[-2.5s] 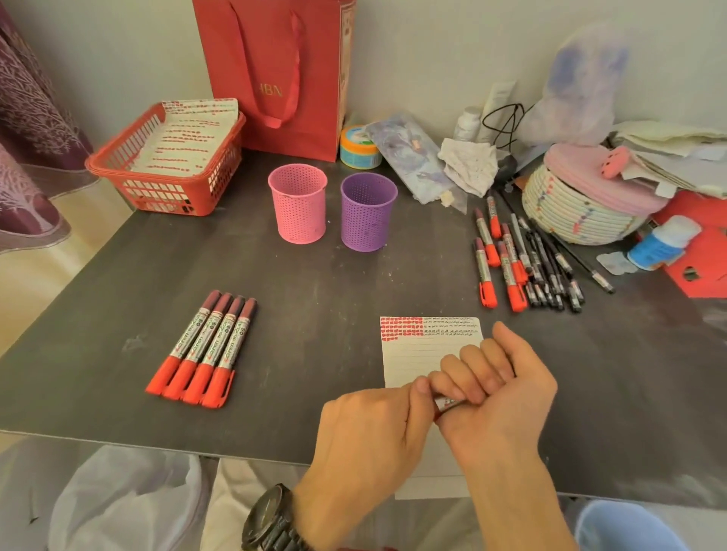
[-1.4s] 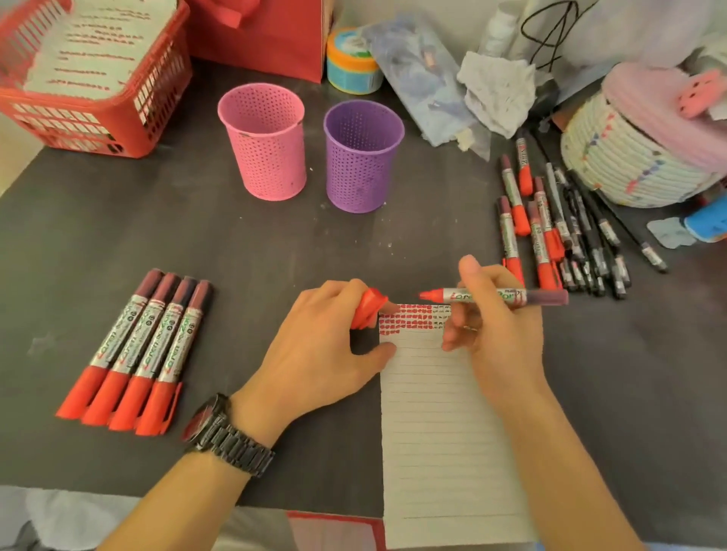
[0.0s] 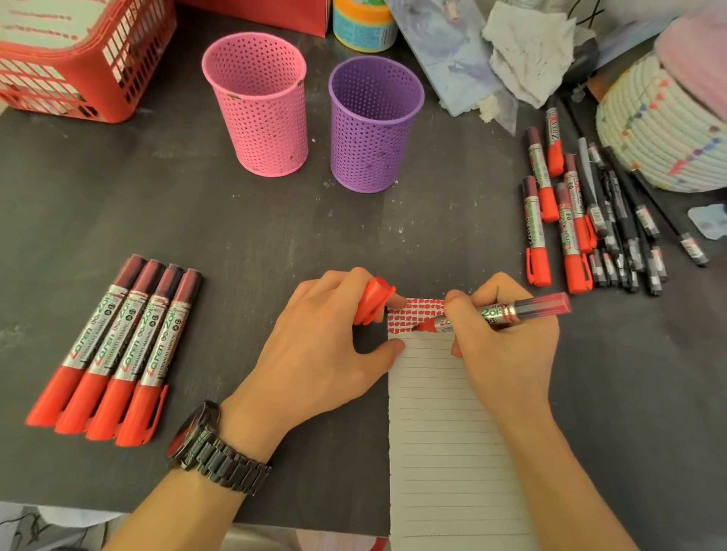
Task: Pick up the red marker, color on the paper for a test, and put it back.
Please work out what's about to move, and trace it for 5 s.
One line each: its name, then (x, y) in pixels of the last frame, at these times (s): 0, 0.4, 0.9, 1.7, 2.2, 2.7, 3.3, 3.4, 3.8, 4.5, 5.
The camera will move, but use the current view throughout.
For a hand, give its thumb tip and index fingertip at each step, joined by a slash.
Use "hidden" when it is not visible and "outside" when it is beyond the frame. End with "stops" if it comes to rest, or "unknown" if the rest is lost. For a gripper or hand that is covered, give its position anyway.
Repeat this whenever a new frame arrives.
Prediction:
red marker: (494, 315) (494, 314) (494, 316) (619, 377) (626, 427) (583, 446) (572, 521) outside outside outside outside
left hand: (408, 348)/(397, 304) (404, 346)/(396, 303) (405, 345)/(396, 303) (415, 339)/(383, 359) (423, 383)/(410, 354) (403, 367)/(404, 368) (467, 382)/(460, 414) (472, 399)/(453, 445) (429, 414)/(424, 470) (316, 333)/(286, 440) (321, 333)/(262, 454)
right hand: (453, 290)/(466, 322) (454, 290)/(467, 322) (455, 290)/(467, 323) (604, 362)/(553, 335) (602, 367)/(566, 403) (598, 394)/(529, 402) (570, 461)/(572, 402) (550, 495)/(525, 463) (505, 515)/(445, 517) outside/(336, 550) outside

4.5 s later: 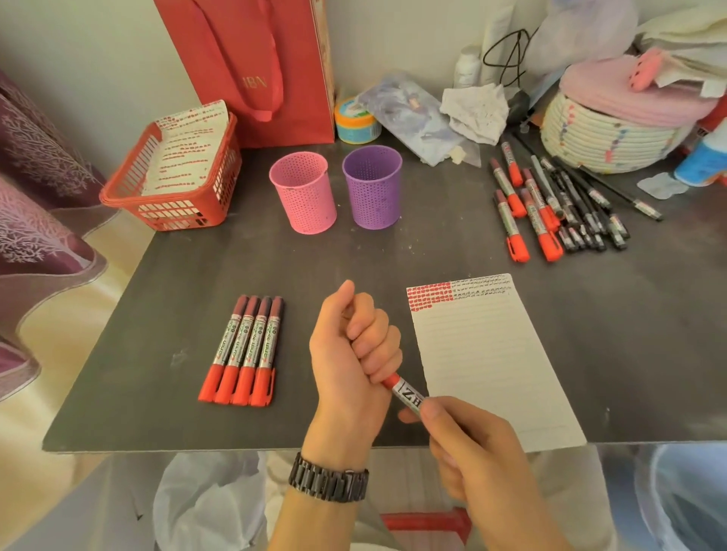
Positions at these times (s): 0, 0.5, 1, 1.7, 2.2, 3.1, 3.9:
red marker: (409, 395) (402, 390) (391, 390) (208, 337) (218, 346) (214, 338) (209, 348)
left hand: (357, 283)/(352, 336) (359, 277)/(341, 333) (355, 322)/(365, 350) (180, 352)/(183, 344) (192, 373)/(198, 363) (277, 382)/(243, 338) (501, 259)/(502, 231)
right hand: (427, 402)/(395, 414) (416, 402)/(385, 421) (402, 382)/(382, 392) (302, 372)/(323, 328) (312, 370)/(324, 333) (311, 366)/(324, 332) (544, 312)/(541, 286)

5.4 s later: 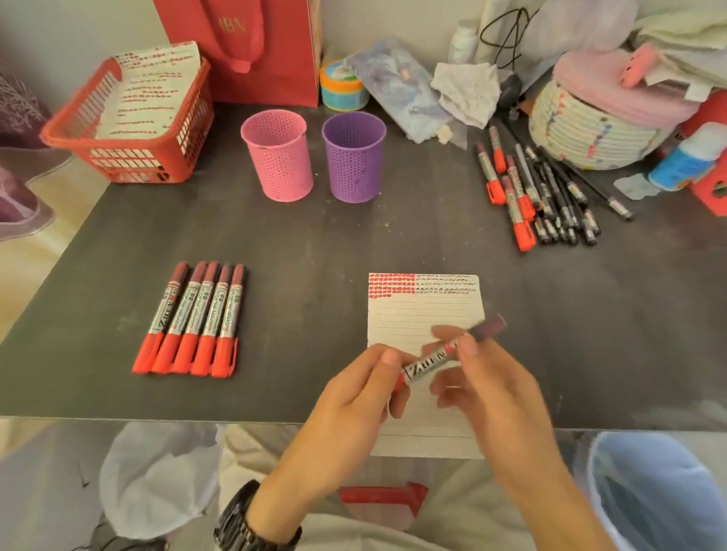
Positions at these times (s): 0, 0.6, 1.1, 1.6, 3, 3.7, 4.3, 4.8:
red marker: (437, 358) (459, 360) (444, 357) (501, 265) (452, 277) (451, 277) (452, 280) (471, 251)
left hand: (397, 354)/(417, 378) (407, 352)/(400, 384) (402, 347)/(378, 393) (377, 293)/(362, 285) (384, 305)/(372, 271) (383, 306)/(371, 271) (384, 307)/(372, 271) (386, 306)/(376, 267)
right hand: (458, 340)/(430, 334) (470, 339)/(450, 351) (484, 269)/(508, 332) (550, 216)/(472, 243) (414, 261)/(422, 279) (414, 262)/(423, 278) (416, 263)/(422, 280) (441, 211)/(440, 245)

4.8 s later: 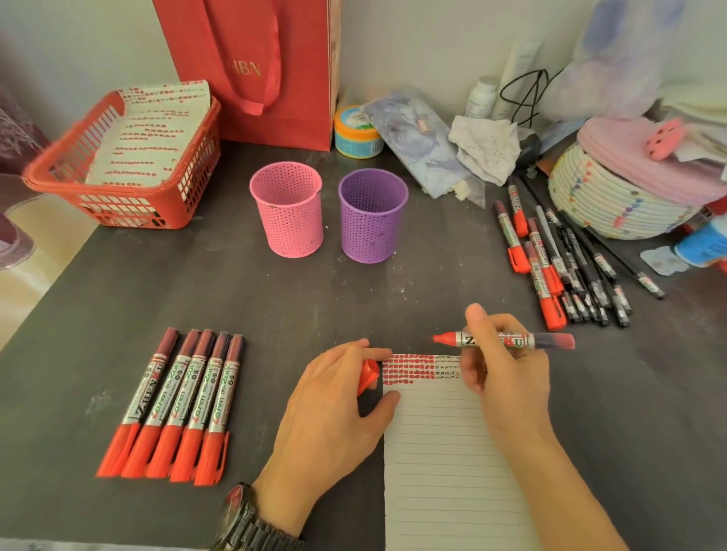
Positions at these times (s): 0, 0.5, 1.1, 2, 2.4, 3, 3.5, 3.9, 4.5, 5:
red marker: (503, 340) (541, 442) (520, 491) (444, 505) (411, 526) (385, 523) (198, 440) (121, 390) (130, 389) (140, 381)
left hand: (405, 399)/(395, 350) (372, 423)/(357, 397) (427, 512)/(414, 460) (380, 481)/(364, 357) (343, 370)/(334, 480) (361, 397)/(375, 483) (121, 462)/(139, 445) (78, 431)/(97, 418) (99, 424)/(109, 409) (152, 421)/(144, 401)
right hand: (477, 304)/(473, 337) (551, 439)/(514, 429) (536, 489)/(496, 479) (469, 540)/(436, 500) outside/(406, 531) outside/(388, 532) (251, 499)/(266, 395) (231, 433)/(261, 364) (233, 433)/(261, 358) (329, 427)/(328, 388)

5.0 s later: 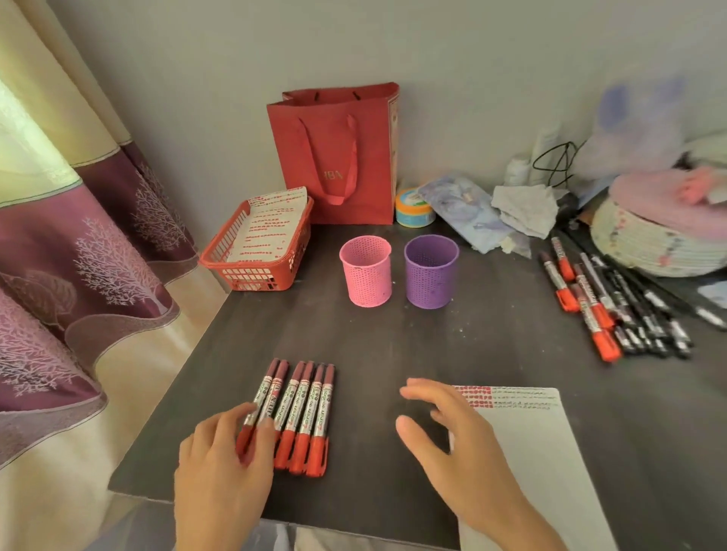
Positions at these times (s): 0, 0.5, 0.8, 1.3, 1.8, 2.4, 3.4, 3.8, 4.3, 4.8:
red marker: (259, 401) (247, 413) stops
red marker: (557, 282) (557, 282) (557, 282) (540, 280) (530, 269) (559, 444) (533, 447) (590, 423) (552, 354) (531, 382)
left hand: (271, 428)/(264, 413) (461, 413)/(458, 378) (461, 418)/(452, 377) (456, 413)/(453, 378) (460, 408)/(453, 377) (475, 426)/(474, 408) (497, 441)/(488, 475) (509, 453)/(493, 498) (473, 409)/(462, 378) (472, 421)/(457, 377)
right hand: (404, 426)/(401, 398) (542, 476)/(536, 444) (542, 482)/(536, 439) (543, 294)/(556, 277) (539, 278)/(552, 265) (553, 457)/(545, 428) (540, 369)/(583, 417) (587, 348)/(620, 395) (596, 319)/(521, 335) (495, 368)/(503, 381)

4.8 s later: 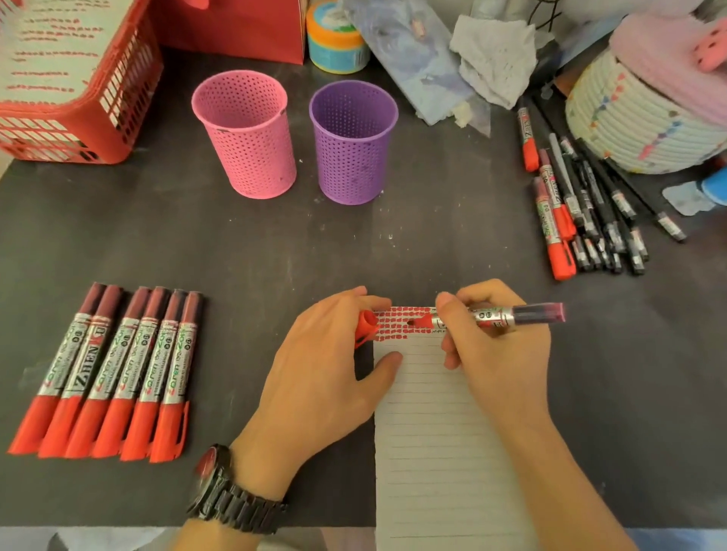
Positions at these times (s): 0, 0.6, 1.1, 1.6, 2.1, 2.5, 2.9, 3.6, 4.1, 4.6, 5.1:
red marker: (488, 317) (484, 317) (484, 316) (486, 316) (487, 317) (525, 306) (575, 346) outside outside outside outside
left hand: (403, 359)/(390, 302) (402, 358)/(386, 298) (401, 358)/(387, 300) (401, 357)/(387, 300) (403, 359)/(389, 299) (406, 358)/(395, 298) (362, 351)/(367, 323) (386, 508)/(378, 442) (406, 506)/(413, 469) (460, 477)/(432, 308) (410, 271)/(389, 392)
right hand: (442, 292)/(451, 313) (445, 296)/(454, 322) (444, 296)/(453, 321) (445, 296)/(453, 323) (444, 298)/(450, 324) (480, 272)/(488, 312) (568, 332)/(497, 310) (548, 473)/(486, 458) (475, 522)/(444, 514) (519, 523)/(439, 473) (499, 514)/(420, 508)

